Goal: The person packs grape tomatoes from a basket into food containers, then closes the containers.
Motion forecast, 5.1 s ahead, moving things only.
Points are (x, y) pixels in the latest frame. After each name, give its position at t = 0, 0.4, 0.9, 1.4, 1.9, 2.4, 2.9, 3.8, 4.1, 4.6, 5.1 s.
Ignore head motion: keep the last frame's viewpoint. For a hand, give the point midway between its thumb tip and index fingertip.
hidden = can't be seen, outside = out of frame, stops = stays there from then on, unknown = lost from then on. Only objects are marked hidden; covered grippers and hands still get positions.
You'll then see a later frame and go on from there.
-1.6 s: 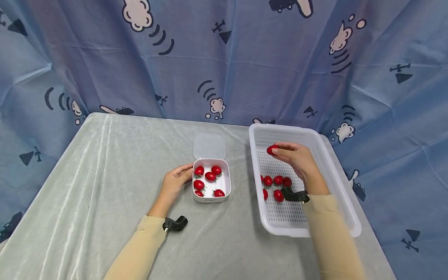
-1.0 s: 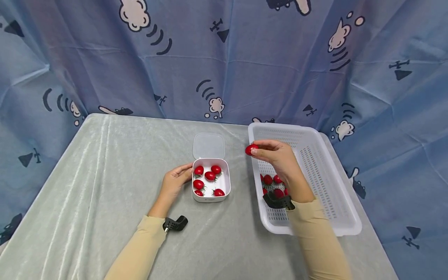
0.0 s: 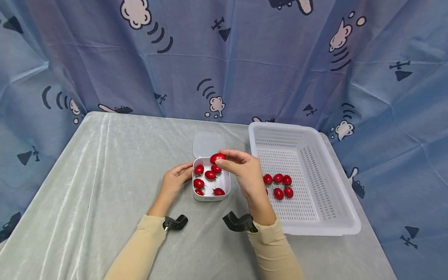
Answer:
red grape tomato: (217, 159) (211, 169) (207, 173) (205, 176) (209, 182) stops
right hand: (227, 156) (217, 165) (211, 171) (209, 173) (224, 165) (263, 156) (281, 151) (276, 163) (273, 163) (268, 169) (266, 173)

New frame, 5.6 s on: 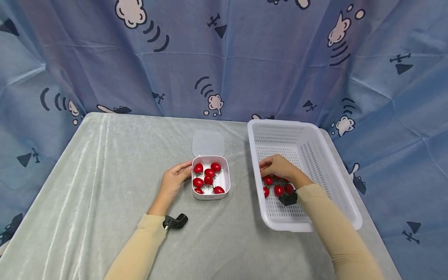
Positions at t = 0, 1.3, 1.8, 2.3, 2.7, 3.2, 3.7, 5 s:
red grape tomato: (262, 176) (246, 153) (228, 152) (213, 155) (208, 162) (205, 171) (203, 173) (203, 175)
right hand: (265, 170) (253, 151) (235, 150) (221, 152) (215, 159) (209, 168) (209, 169) (269, 147)

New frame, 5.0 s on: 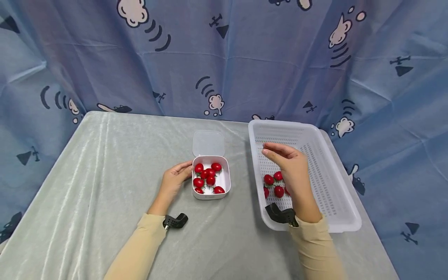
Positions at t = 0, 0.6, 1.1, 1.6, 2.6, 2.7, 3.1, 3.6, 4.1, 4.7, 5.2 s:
red grape tomato: (288, 178) (288, 178) (288, 178) (288, 178) (287, 177) (287, 177) (287, 164) (270, 150) (246, 148) (227, 149) (216, 157)
right hand: (270, 147) (295, 155) (300, 158) (296, 166) (292, 174) (292, 174) (292, 162) (277, 148) (254, 146) (235, 147) (224, 154)

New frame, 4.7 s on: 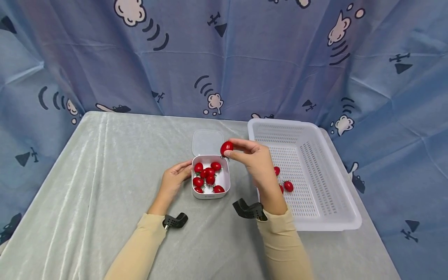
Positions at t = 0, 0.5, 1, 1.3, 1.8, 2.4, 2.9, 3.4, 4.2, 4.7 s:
red grape tomato: (227, 149) (215, 157) (210, 163) (207, 166) stops
right hand: (234, 146) (223, 153) (216, 162) (214, 164) (215, 163) (240, 150) (264, 145) (280, 149) (287, 157) (284, 163)

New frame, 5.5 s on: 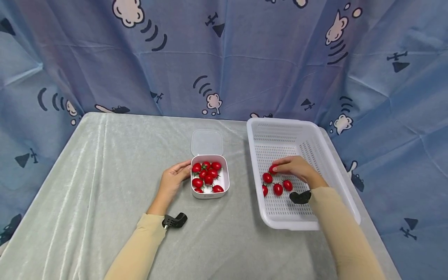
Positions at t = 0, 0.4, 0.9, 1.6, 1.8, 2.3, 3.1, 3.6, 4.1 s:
red grape tomato: (273, 170) (273, 157) (265, 151) (235, 151) (227, 149) (221, 146) (204, 164) (201, 170) (201, 170)
right hand: (280, 166) (281, 154) (273, 148) (243, 147) (237, 146) (231, 143) (211, 161) (207, 168) (209, 165)

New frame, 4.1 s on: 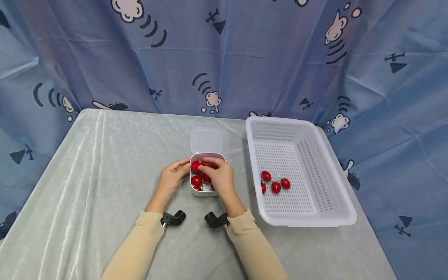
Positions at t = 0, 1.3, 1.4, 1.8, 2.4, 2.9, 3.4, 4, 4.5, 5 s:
red grape tomato: (285, 184) (285, 184) (285, 184) (285, 184) (285, 184) (285, 184) (286, 183) (285, 183) (285, 168) (270, 151)
right hand: (209, 163) (275, 150) (279, 151) (288, 155) (288, 163) (290, 171) (290, 177) (289, 180) (290, 164) (279, 147)

